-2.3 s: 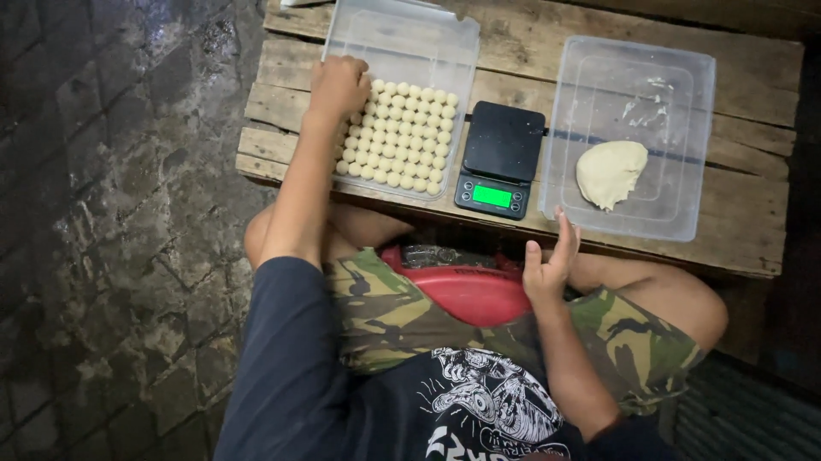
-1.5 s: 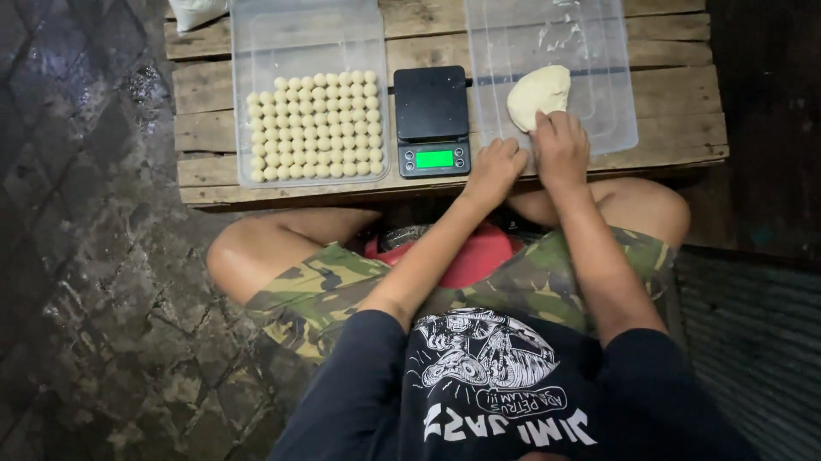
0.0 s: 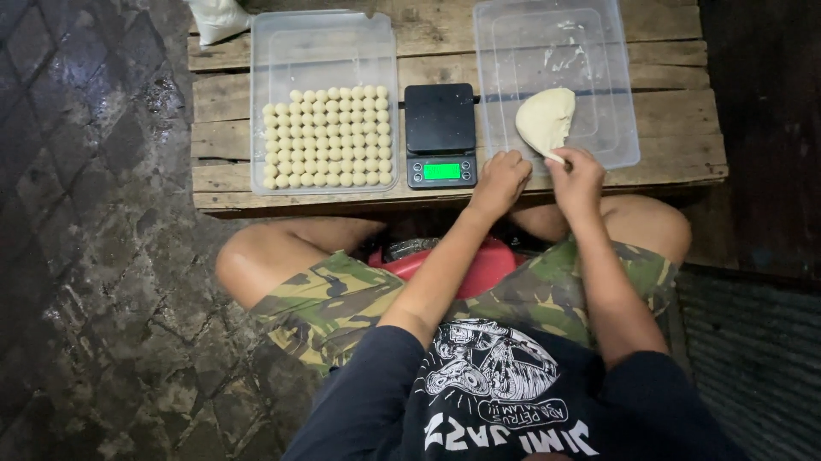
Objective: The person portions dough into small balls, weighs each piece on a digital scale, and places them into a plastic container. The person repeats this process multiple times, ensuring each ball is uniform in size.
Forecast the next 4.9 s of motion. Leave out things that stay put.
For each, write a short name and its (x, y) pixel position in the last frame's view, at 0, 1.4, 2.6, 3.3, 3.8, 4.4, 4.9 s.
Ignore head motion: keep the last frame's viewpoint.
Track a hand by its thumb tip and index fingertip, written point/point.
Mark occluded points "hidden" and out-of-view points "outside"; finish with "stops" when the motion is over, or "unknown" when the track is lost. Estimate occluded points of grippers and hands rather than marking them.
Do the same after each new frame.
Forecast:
small dough portion: (557, 158) (487, 198) (439, 124) stops
left hand: (531, 177)/(523, 176) (498, 199)/(497, 189) (425, 139)/(431, 124) (344, 165)/(347, 163) (532, 246)/(533, 244) (543, 243)/(534, 237) (497, 267)/(494, 249)
right hand: (548, 158)/(553, 152) (492, 207)/(497, 179) (533, 176)/(540, 158) (549, 155)/(554, 151) (550, 155)/(555, 153) (553, 154)/(559, 152) (588, 148)/(589, 153)

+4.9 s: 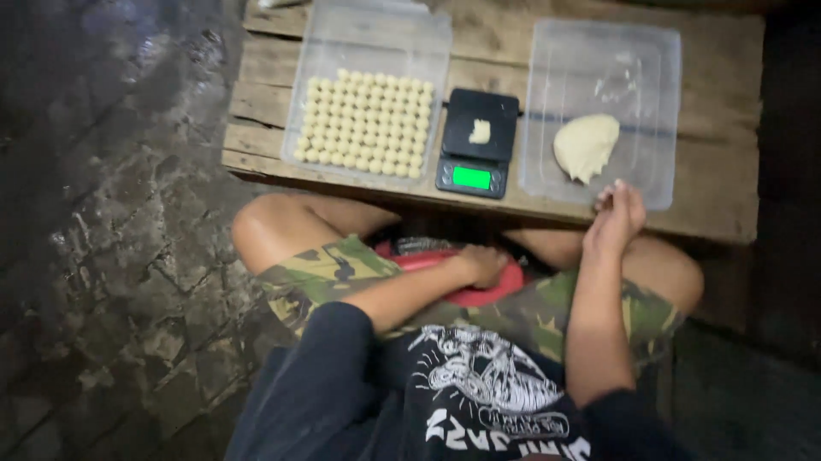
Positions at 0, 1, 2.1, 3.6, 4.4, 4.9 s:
small dough portion: (480, 132) (480, 132) (480, 132) (480, 132) (472, 129) (422, 199)
left hand: (501, 280)/(502, 262) (467, 268)/(477, 251) (468, 268)/(477, 250) (365, 229)/(375, 212) (366, 229)/(376, 213) (395, 204)/(419, 204)
right hand: (617, 183)/(618, 188) (603, 168)/(603, 171) (599, 153)/(594, 158) (482, 124)/(489, 137) (468, 140)/(467, 110) (429, 196)/(432, 186)

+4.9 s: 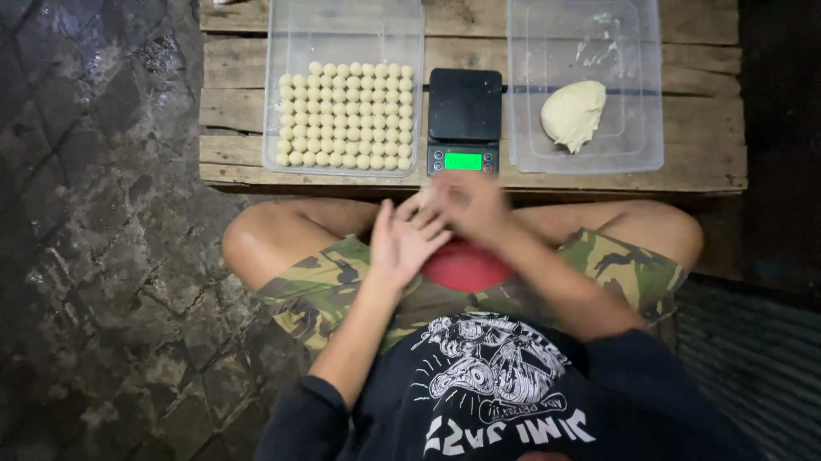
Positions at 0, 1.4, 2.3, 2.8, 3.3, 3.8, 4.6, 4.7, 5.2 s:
small dough portion: (425, 195) (523, 258) (493, 242) (481, 236) (290, 95) (297, 84) (304, 70) stops
left hand: (396, 203)/(421, 199) (512, 244)/(572, 194) (519, 226)/(528, 194) (481, 223)/(484, 216) (303, 92)/(299, 94) (296, 54)/(296, 64) (489, 182)/(486, 172) (542, 212)/(543, 204) (551, 194)/(566, 177)
right hand: (433, 191)/(435, 180) (592, 278)/(600, 233) (518, 244)/(558, 195) (511, 220)/(546, 165) (618, 178)/(650, 161) (599, 171)/(628, 154) (569, 162)/(592, 147) (560, 156)/(580, 138) (578, 136)/(584, 132)

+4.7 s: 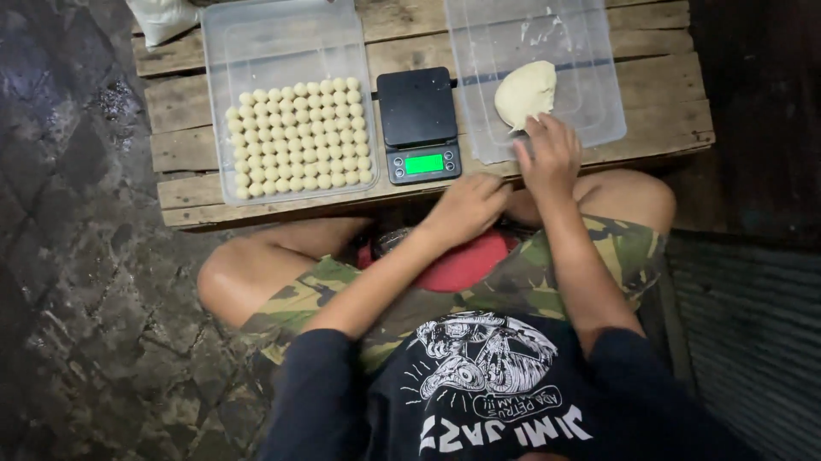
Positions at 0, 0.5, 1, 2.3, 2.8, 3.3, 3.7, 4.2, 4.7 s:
small dough portion: hidden hidden hidden (567, 59) (415, 111) (407, 121) stops
left hand: (503, 202)/(502, 193) (511, 181)/(522, 162) (511, 176)/(523, 157) (513, 206)/(523, 153) (479, 265)/(484, 252) (480, 259)/(485, 251) (476, 262)/(483, 253) (268, 289)/(303, 259) (331, 235)/(338, 218)
right hand: (512, 142)/(528, 121) (526, 119)/(531, 114) (528, 125)/(527, 123) (563, 76)/(575, 46) (418, 99)/(415, 84) (409, 107)/(408, 93) (467, 89)/(461, 74) (518, 122)/(519, 115) (522, 110)/(528, 108)

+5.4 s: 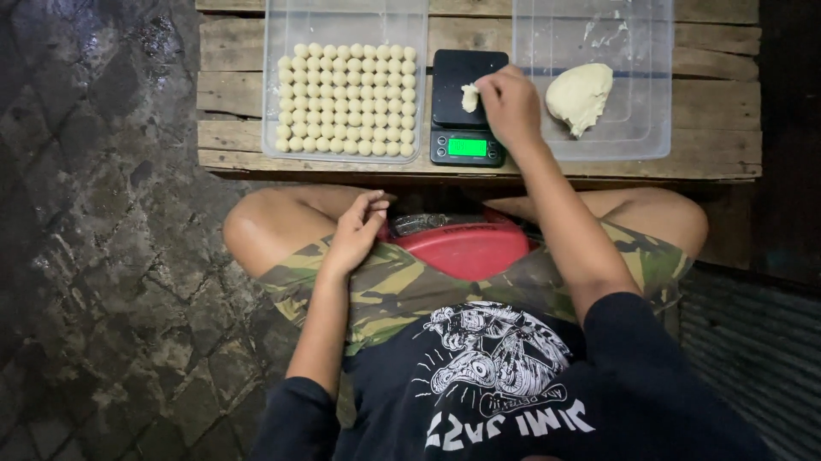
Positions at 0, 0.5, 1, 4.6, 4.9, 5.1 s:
small dough portion: (470, 99) (470, 99) (470, 99) (493, 233) (421, 172) (375, 134)
left hand: (381, 211)/(382, 193) (362, 209)/(372, 190) (368, 212)/(405, 215) (479, 230)/(498, 194) (488, 217)/(493, 205) (444, 193)/(446, 192)
right hand: (484, 82)/(477, 89) (553, 96)/(555, 85) (574, 136)/(590, 124) (491, 207)/(534, 157) (485, 221)/(524, 157) (498, 217)/(536, 159)

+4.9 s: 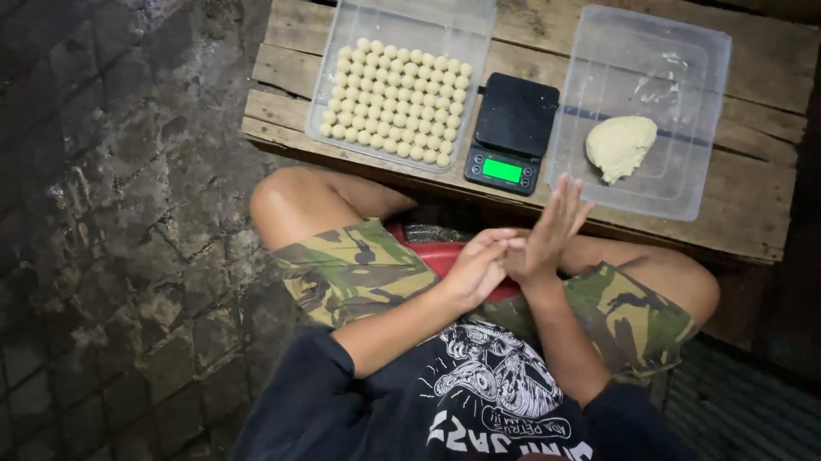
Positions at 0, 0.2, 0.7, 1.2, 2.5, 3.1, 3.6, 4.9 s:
small dough portion: (453, 182) (417, 135) (334, 29) hidden (359, 42) stops
small dough portion: hidden hidden hidden hidden hidden (613, 196) (670, 187) (508, 172)
left hand: (505, 240)/(513, 230) (469, 207)/(472, 207) (346, 25)/(342, 29) (363, 38)/(356, 38) (570, 243)/(599, 205) (576, 243)/(602, 203) (572, 247)/(603, 201) (505, 172)/(504, 169)
right hand: (506, 242)/(557, 189) (520, 241)/(569, 193) (543, 211)/(568, 188) (538, 207)/(546, 191) (612, 185)/(638, 169) (609, 197)/(612, 192) (666, 187)/(673, 182) (579, 216)/(633, 202)

